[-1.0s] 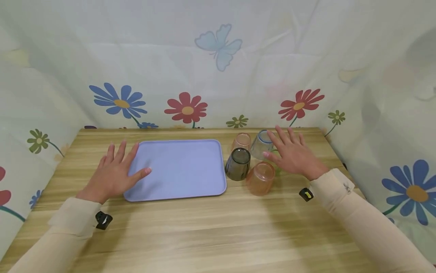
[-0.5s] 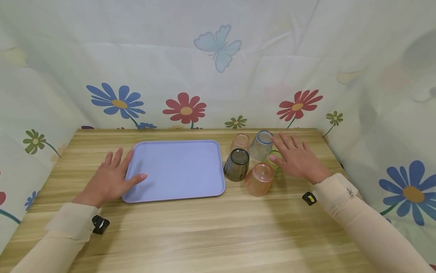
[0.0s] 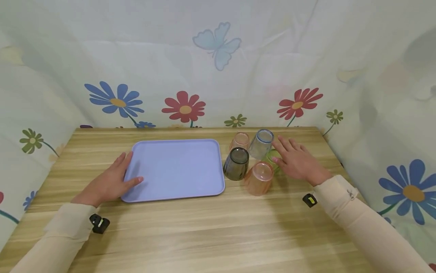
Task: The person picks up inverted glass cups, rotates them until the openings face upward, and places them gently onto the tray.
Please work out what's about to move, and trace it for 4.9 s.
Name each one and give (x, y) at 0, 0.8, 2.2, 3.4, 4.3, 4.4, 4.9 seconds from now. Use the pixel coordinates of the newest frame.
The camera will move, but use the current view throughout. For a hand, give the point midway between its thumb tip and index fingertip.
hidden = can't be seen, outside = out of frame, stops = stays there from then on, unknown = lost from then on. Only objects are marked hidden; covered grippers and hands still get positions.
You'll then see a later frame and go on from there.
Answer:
left hand: (136, 164) (126, 170) (123, 178) stops

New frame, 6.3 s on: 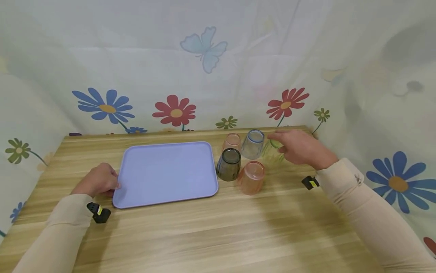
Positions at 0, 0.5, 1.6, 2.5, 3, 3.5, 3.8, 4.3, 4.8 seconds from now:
green glass cup: (272, 152) (270, 148) (262, 145) (254, 141) (248, 140) (241, 139) (237, 139) (229, 139) (222, 140)
right hand: (268, 144) (264, 139) (256, 138) (250, 134) (243, 133) (237, 131) (233, 131) (224, 131) (218, 132)

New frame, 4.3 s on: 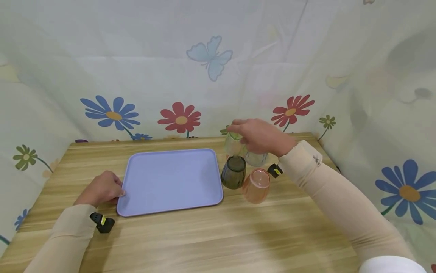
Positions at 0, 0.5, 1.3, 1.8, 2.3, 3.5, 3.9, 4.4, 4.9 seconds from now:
green glass cup: (234, 146) (227, 146) (215, 150) (209, 154) (204, 156) (191, 159) (189, 159) (185, 158) (183, 160)
left hand: (120, 190) (121, 190) (121, 190) (122, 192) (122, 191) (123, 191) (123, 190) (124, 188) (136, 176)
right hand: (230, 138) (224, 138) (211, 142) (205, 146) (199, 150) (186, 152) (184, 151) (179, 151) (178, 153)

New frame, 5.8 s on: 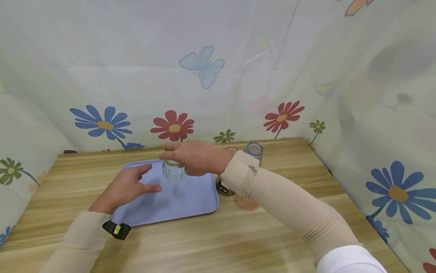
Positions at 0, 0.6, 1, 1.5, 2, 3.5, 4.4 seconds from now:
green glass cup: (173, 169) (171, 168) (170, 167) (162, 163) (164, 156) (171, 152) (173, 152)
left hand: (156, 176) (167, 170) (167, 166) (158, 162) (156, 156) (172, 155) (169, 147)
right hand: (170, 163) (168, 162) (169, 160) (168, 155) (174, 151) (166, 157) (167, 151)

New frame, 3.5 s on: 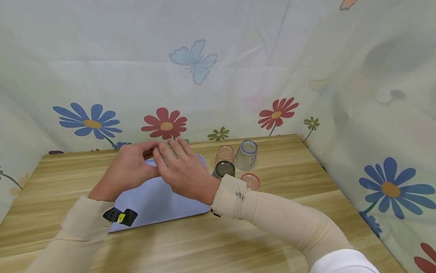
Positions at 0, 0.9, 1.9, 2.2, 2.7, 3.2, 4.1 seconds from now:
green glass cup: (162, 152) (164, 152) (172, 150) (176, 149) (180, 145) (183, 144) (190, 146)
left hand: (163, 155) (160, 146) (165, 143) (169, 141) (174, 140) (177, 139) (185, 142)
right hand: (157, 157) (158, 151) (169, 143) (173, 142) (179, 140) (183, 139) (189, 143)

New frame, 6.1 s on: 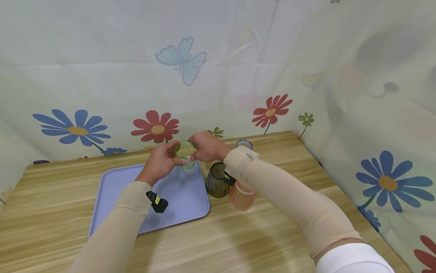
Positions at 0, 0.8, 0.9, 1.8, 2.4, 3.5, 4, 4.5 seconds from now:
right hand: (185, 150) (186, 152) (186, 153) (186, 154) (187, 157) (181, 160) (187, 166) unknown

